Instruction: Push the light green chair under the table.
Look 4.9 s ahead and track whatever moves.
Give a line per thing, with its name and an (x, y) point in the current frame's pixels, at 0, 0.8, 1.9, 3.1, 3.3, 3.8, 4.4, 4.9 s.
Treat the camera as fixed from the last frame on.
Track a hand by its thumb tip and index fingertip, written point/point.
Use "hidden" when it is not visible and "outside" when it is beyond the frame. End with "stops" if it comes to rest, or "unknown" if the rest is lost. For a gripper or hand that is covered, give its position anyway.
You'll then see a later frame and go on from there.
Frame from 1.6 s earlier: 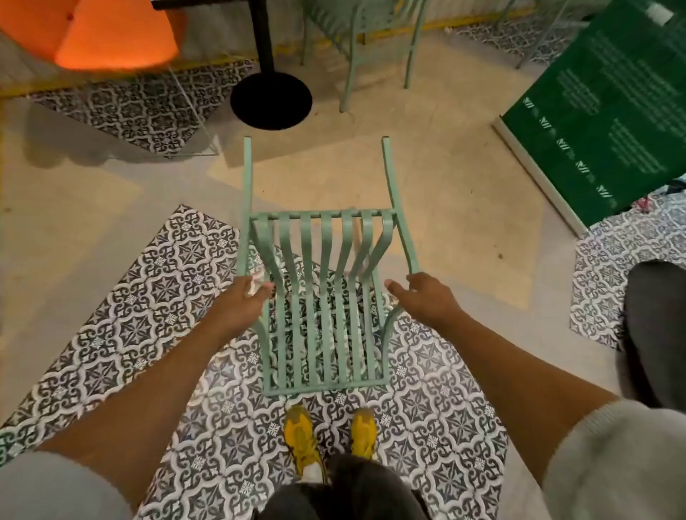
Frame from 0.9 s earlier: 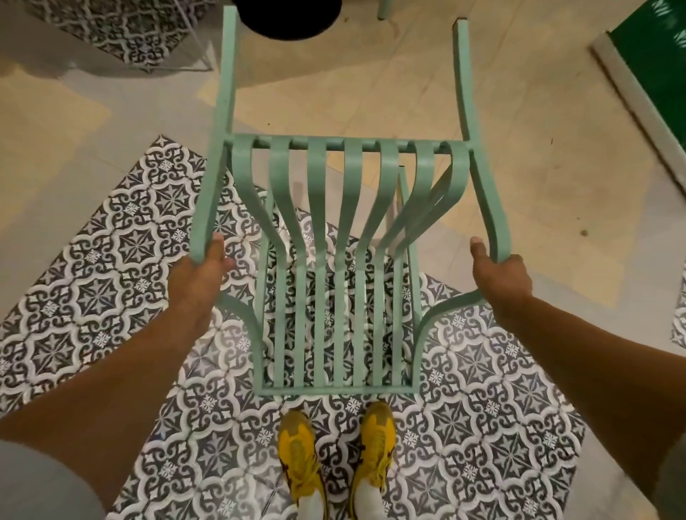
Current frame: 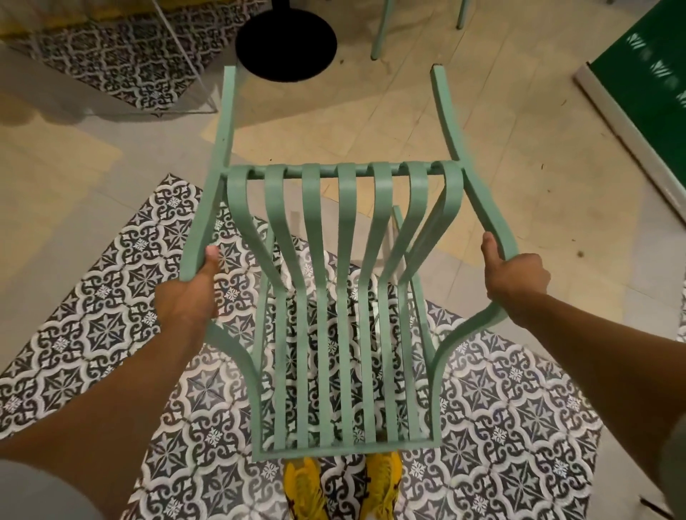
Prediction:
light green slatted chair: (343, 284) (338, 291) (333, 298) (335, 328) (334, 337) (334, 420) (325, 452) outside
left hand: (216, 245)/(212, 284) (177, 201)/(160, 250) (170, 269)/(151, 282) (192, 337)/(188, 368) (186, 338)/(181, 362) (184, 389)/(166, 421) (153, 509)/(140, 458) outside
right hand: (485, 233)/(504, 270) (497, 247)/(491, 275) (507, 240)/(501, 258) (482, 320)/(490, 351) (488, 318)/(498, 345) (482, 347)/(507, 377) (516, 449)/(546, 430) outside

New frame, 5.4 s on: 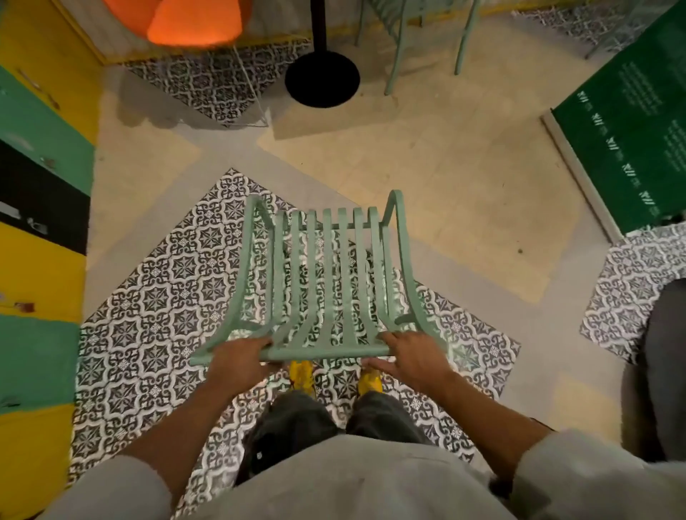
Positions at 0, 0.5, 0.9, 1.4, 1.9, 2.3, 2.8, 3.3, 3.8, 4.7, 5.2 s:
light green slatted chair: (327, 295) (326, 296) (329, 300) (325, 281) (331, 251) (338, 222) (345, 187) (349, 156) (350, 125) (343, 90) (338, 74)
left hand: (289, 365)/(274, 340) (273, 357)/(270, 341) (267, 355)/(269, 345) (266, 325)/(266, 317) (285, 282)/(289, 274) (300, 236)/(305, 235) (315, 185)/(319, 184) (319, 149)/(321, 141) (322, 93)/(326, 97) (318, 49)/(319, 48) (314, 26)/(315, 28)
right hand: (362, 358)/(379, 335) (372, 356)/(383, 342) (370, 353)/(377, 336) (379, 315)/(374, 304) (392, 269)/(383, 258) (401, 222)/(395, 215) (400, 173)/(397, 169) (403, 124)/(400, 123) (403, 77)/(401, 76) (390, 33)/(387, 33) (386, 11)/(386, 12)

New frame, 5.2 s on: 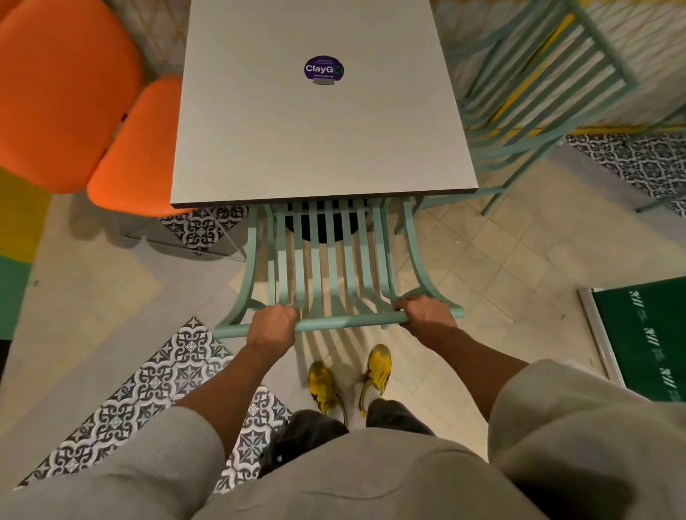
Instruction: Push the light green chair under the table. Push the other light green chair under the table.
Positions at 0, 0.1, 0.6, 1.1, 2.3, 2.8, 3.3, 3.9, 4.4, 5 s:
light green slatted chair: (332, 273) (333, 269) (340, 267) (439, 222) stops
light green slatted chair: (512, 113) (512, 113) (512, 113) (512, 113) (512, 113) (512, 113) (510, 102) (477, 109) (477, 117) (491, 118)
left hand: (285, 326)/(289, 319) (296, 323)/(293, 314) (373, 325)/(353, 286) (504, 314)/(474, 278) (656, 177)/(604, 162) outside/(652, 90) outside/(648, 61) (617, 52)/(591, 54) (610, 56)/(596, 62) (616, 67)/(599, 68)
right hand: (398, 317)/(399, 308) (399, 313)/(401, 303) (431, 311)/(437, 294) (564, 326)/(571, 305) outside outside outside outside (594, 5)/(570, 5) (603, 8)/(584, 11)

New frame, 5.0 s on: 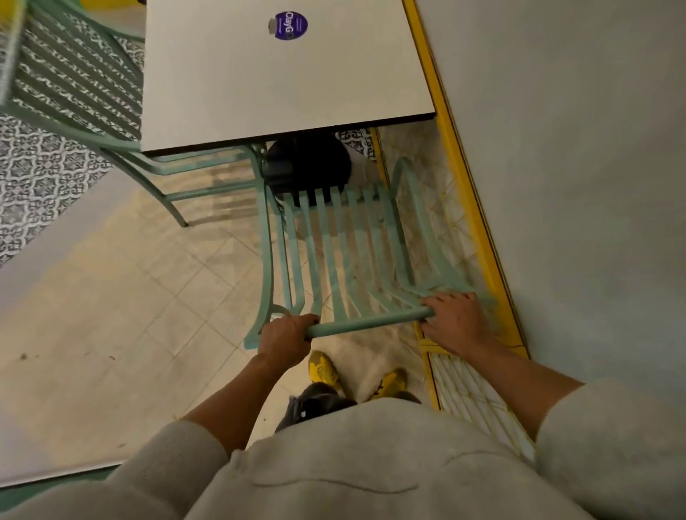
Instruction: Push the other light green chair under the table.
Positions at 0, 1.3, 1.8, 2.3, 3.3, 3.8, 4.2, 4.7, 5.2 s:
light green slatted chair: (348, 268) (348, 243) (347, 226) (346, 223) (169, 131) stops
left hand: (311, 330)/(317, 314) (311, 287)/(315, 277) (307, 264)/(309, 253) (308, 265)/(309, 255) (207, 263)/(171, 234) (15, 217)/(1, 198) outside outside outside
right hand: (419, 318)/(423, 300) (423, 272)/(417, 254) (418, 250)/(414, 238) (415, 250)/(414, 239) (245, 237)/(248, 197) (47, 189)/(74, 157) (3, 139)/(40, 122) outside outside/(11, 40)

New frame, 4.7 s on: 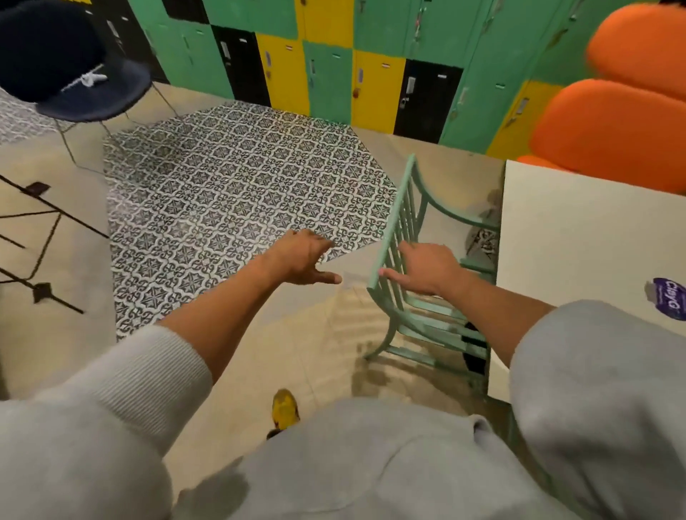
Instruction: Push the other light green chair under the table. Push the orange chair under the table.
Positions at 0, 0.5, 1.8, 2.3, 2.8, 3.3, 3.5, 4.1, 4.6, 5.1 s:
light green slatted chair: (423, 295) (423, 295) (429, 246) (419, 246) (417, 247) (417, 248) (416, 243) outside stops
left hand: (343, 280)/(333, 241) (361, 201)/(384, 183) (400, 185)/(410, 196) (391, 176)/(398, 193) (388, 179)/(393, 192) (387, 178)/(395, 191) (376, 181)/(400, 187) (401, 73)/(432, 64) outside outside
right hand: (378, 270)/(406, 254) (381, 241)/(414, 239) (385, 238)/(390, 248) (370, 245)/(376, 247) (368, 248)/(374, 251) (365, 245)/(371, 250) (362, 225)/(371, 245) (422, 99)/(448, 115) outside/(545, 4) outside

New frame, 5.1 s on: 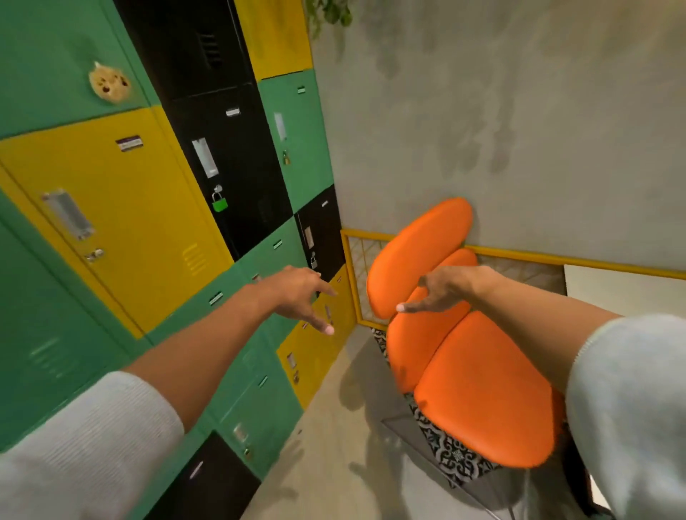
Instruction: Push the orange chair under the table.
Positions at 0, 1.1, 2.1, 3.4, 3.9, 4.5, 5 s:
orange padded chair: (450, 338) (450, 338) (464, 336) (480, 333) (484, 334) stops
left hand: (334, 331)/(335, 288) (363, 227)/(400, 214) (415, 223)/(437, 228) (421, 224)/(439, 220) (424, 225)/(441, 218) stops
right hand: (396, 307)/(430, 286) (361, 244)/(385, 251) (387, 239)/(395, 257) (403, 249)/(414, 265) (406, 249)/(418, 264) (407, 254)/(425, 272) (410, 252)/(423, 269)

